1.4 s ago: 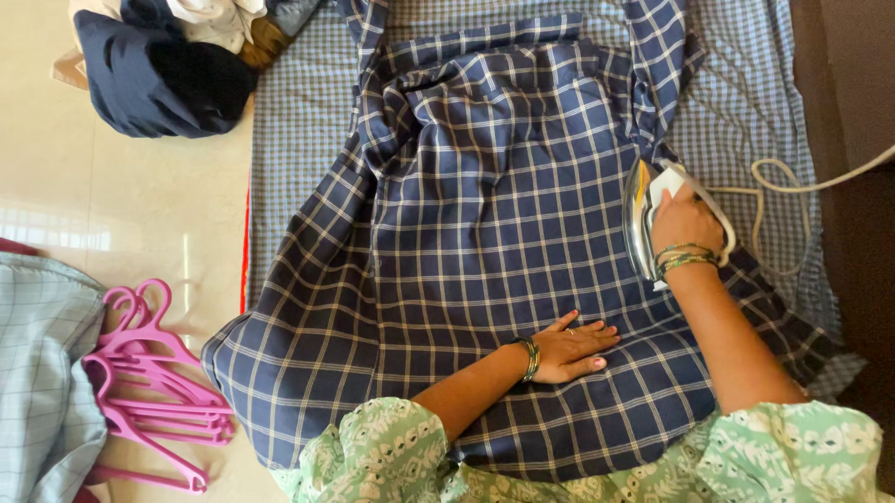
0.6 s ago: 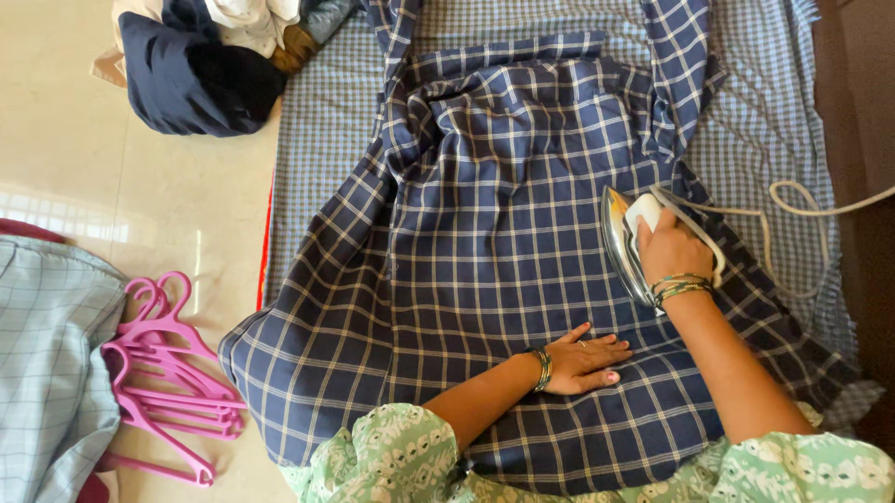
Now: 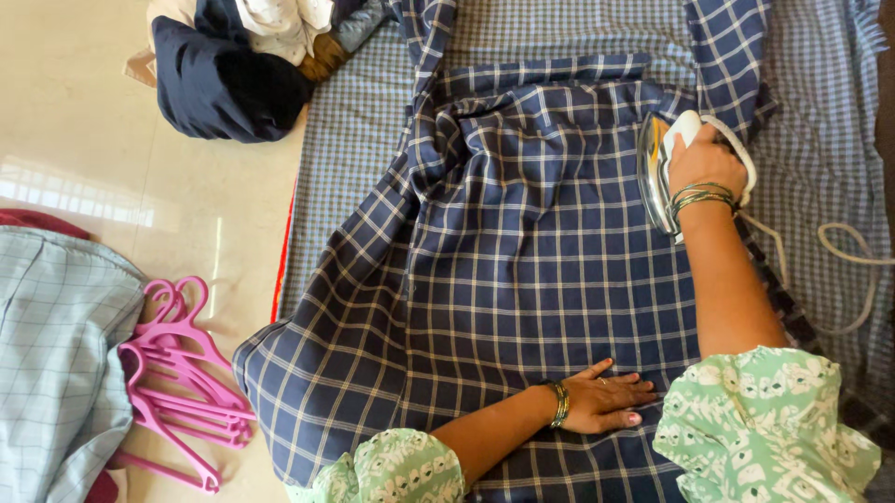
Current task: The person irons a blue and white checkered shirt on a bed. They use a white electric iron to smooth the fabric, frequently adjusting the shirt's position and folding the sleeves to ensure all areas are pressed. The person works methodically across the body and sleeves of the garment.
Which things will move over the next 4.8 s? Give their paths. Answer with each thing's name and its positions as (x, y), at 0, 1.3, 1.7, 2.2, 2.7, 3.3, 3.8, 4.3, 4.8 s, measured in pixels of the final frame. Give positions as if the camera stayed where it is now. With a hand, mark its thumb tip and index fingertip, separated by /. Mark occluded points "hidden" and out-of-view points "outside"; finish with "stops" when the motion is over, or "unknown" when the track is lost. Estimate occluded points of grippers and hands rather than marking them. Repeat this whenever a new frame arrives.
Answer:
white electric iron: (685, 170) (666, 202) (672, 158) (682, 209) (663, 292) (650, 219) (651, 153) (641, 213) (637, 305)
left hand: (640, 417)/(654, 398) (643, 418)/(656, 395) (636, 416)/(653, 402) (638, 413)/(653, 396) (634, 421)/(641, 394) (622, 441)/(626, 407) (621, 441)/(627, 406) (623, 442)/(630, 404) (607, 428)/(615, 395)
right hand: (678, 136)/(710, 141) (633, 176)/(673, 180) (645, 120)/(689, 134) (671, 166)/(711, 186) (632, 272)/(675, 264) (618, 195)/(663, 195) (614, 121)/(661, 133) (604, 190)/(647, 195) (598, 299)/(639, 293)

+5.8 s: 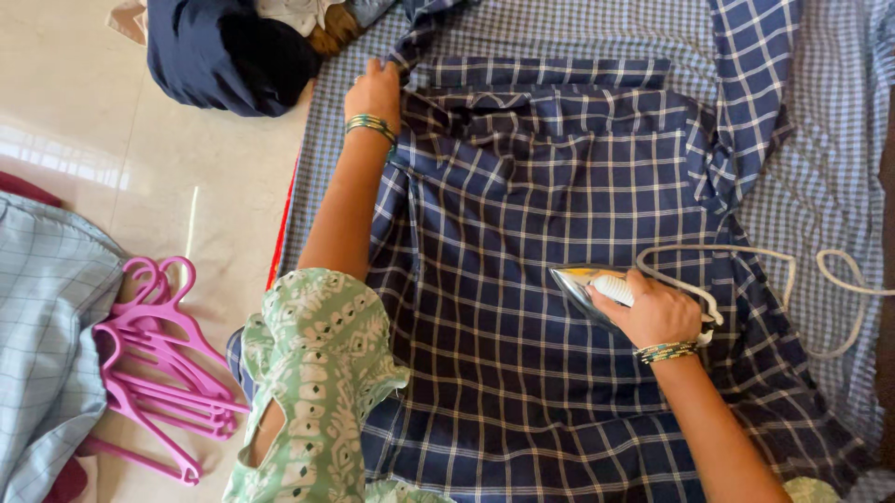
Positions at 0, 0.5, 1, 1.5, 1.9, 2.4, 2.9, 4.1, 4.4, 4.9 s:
white electric iron: (628, 300) (623, 285) (599, 243) (591, 174) (577, 256) (554, 292) (538, 182) (482, 293) (487, 238) (485, 277)
navy and white checkered shirt: (552, 286) (547, 294) (537, 283) (540, 305) stops
left hand: (386, 94)/(389, 76) (450, 125)/(455, 123) (399, 98)/(398, 92) (405, 303)/(423, 263) (404, 308)/(413, 276) (429, 267)/(431, 245) (422, 270)/(422, 255) (395, 221)/(400, 174) (399, 218)/(394, 173) (399, 215)/(395, 168)
right hand: (592, 292)/(632, 282) (580, 270)/(626, 273) (559, 232)/(604, 233) (555, 150)/(595, 156) (539, 257)/(573, 244) (513, 297)/(553, 281) (498, 174)/(541, 166) (439, 299)/(474, 277) (445, 238)/(490, 230) (442, 286)/(479, 269)

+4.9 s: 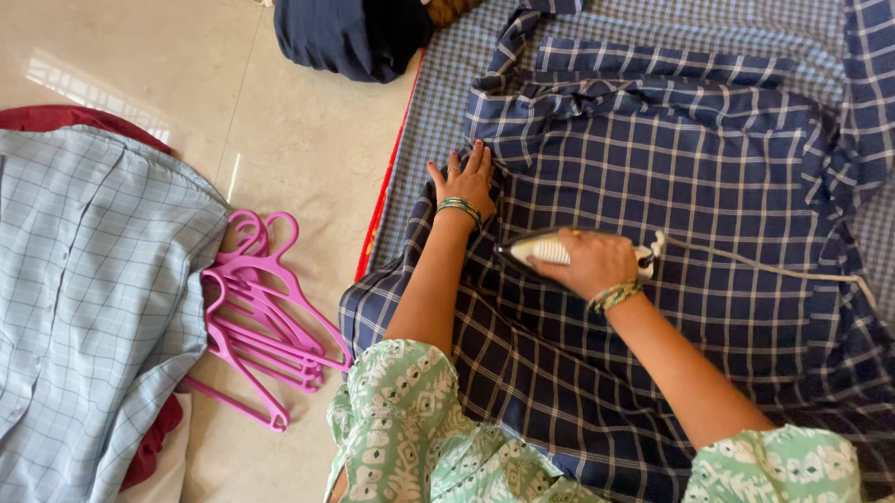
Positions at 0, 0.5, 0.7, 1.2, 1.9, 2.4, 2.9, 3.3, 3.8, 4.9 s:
white electric iron: (573, 256) (594, 264) (614, 227) (656, 149) (627, 174) (674, 166) (805, 210) (801, 218) (604, 244) (811, 280)
left hand: (486, 191)/(487, 144) (493, 175)/(525, 134) (531, 167)/(545, 132) (512, 136)/(506, 98) (533, 146)/(537, 104) (556, 188)/(549, 142) (553, 189)/(547, 142) (553, 187)/(547, 141) (540, 202)/(537, 165) unknown
right hand: (529, 261)/(565, 248) (550, 275)/(590, 257) (569, 228)/(613, 215) (614, 128)/(665, 131) (587, 151)/(635, 148) (639, 140)/(685, 151) (787, 168)/(830, 199) (790, 170)/(819, 202) (593, 214)/(613, 225) (815, 241)/(843, 269)

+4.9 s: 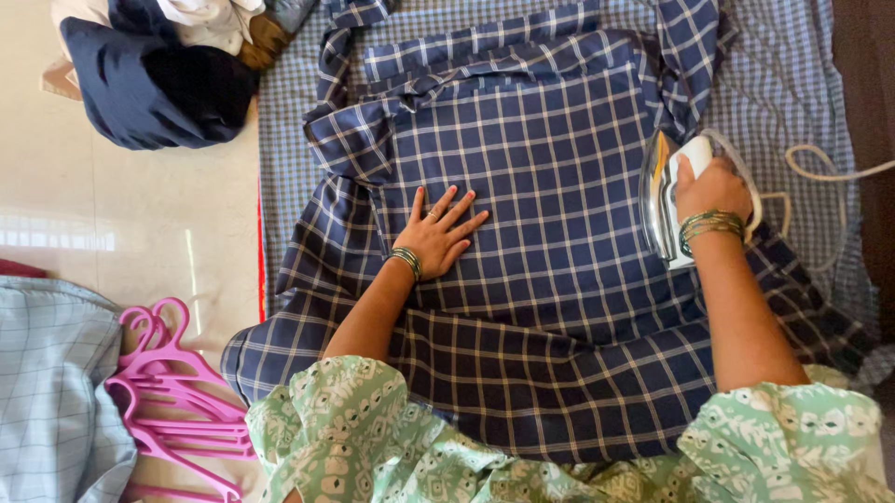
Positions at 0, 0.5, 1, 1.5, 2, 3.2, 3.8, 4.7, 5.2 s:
white electric iron: (689, 196) (692, 239) (657, 130) (632, 181) (587, 286) (538, 149) (504, 252) (459, 123) (441, 213)
right hand: (680, 159)/(714, 176) (676, 204)/(704, 215) (636, 97)/(678, 101) (602, 161)/(636, 154) (556, 288)/(579, 256) (507, 154)/(544, 137) (480, 267)/(506, 237) (429, 116)/(470, 103) (409, 213)/(442, 197)

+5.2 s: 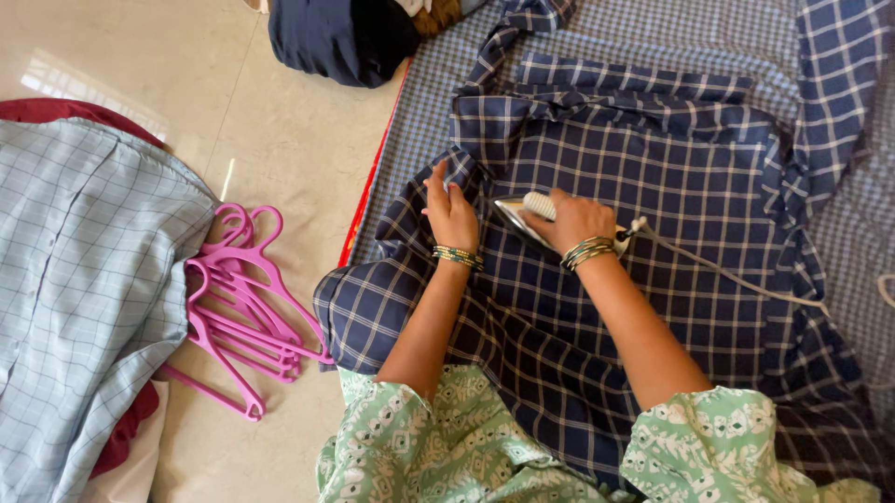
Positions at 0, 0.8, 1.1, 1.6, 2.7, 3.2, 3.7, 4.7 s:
white electric iron: (558, 224) (581, 320) (670, 313) (852, 326) outside outside stops
navy and white checkered shirt: (608, 279) (608, 279) (608, 279) (608, 279) (608, 279) (608, 279) (625, 311) (623, 301)
left hand: (452, 185)/(443, 163) (509, 221)/(512, 203) (537, 276)/(537, 237) (545, 296)/(543, 250) (543, 295)/(544, 250) (535, 287)/(542, 251) (526, 283)/(540, 265) (537, 337)/(558, 326)
right hand: (521, 214)/(553, 210) (541, 300)/(579, 299) (636, 282)/(672, 297) (822, 276)/(858, 312) outside (770, 339)/(806, 328) (738, 330)/(754, 310) (685, 278)/(679, 268)

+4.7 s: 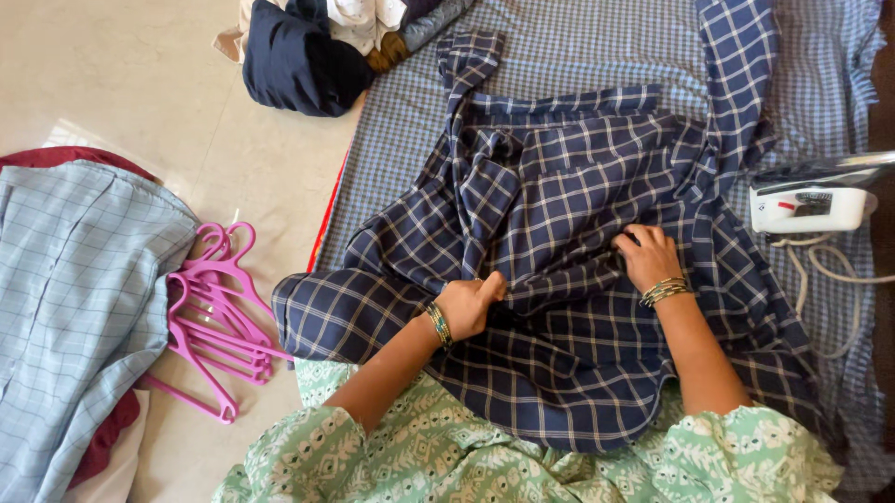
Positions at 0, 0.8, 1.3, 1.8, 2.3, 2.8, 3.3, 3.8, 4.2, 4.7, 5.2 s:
white electric iron: (811, 200) (811, 200) (811, 200) (794, 207) (684, 191) (575, 175) (548, 176) (538, 189) (539, 169) (522, 185) (517, 184)
navy and white checkered shirt: (566, 272) (578, 268) (572, 257) (558, 261) (560, 256) (538, 248) (532, 244) (550, 259) (542, 247) (547, 248) (541, 255)
left hand: (483, 301)/(498, 287) (536, 255)/(558, 219) (412, 222)/(407, 196) (447, 200)/(439, 173) (516, 287)/(524, 277) (488, 191)/(496, 182) (433, 195)/(424, 192) (467, 142)/(464, 138) (456, 147)/(471, 119) (466, 147)/(464, 142) (449, 219)/(440, 198)
right hand: (623, 249)/(617, 242) (661, 276)/(646, 256) (560, 318)/(542, 299) (783, 218)/(838, 209) unknown

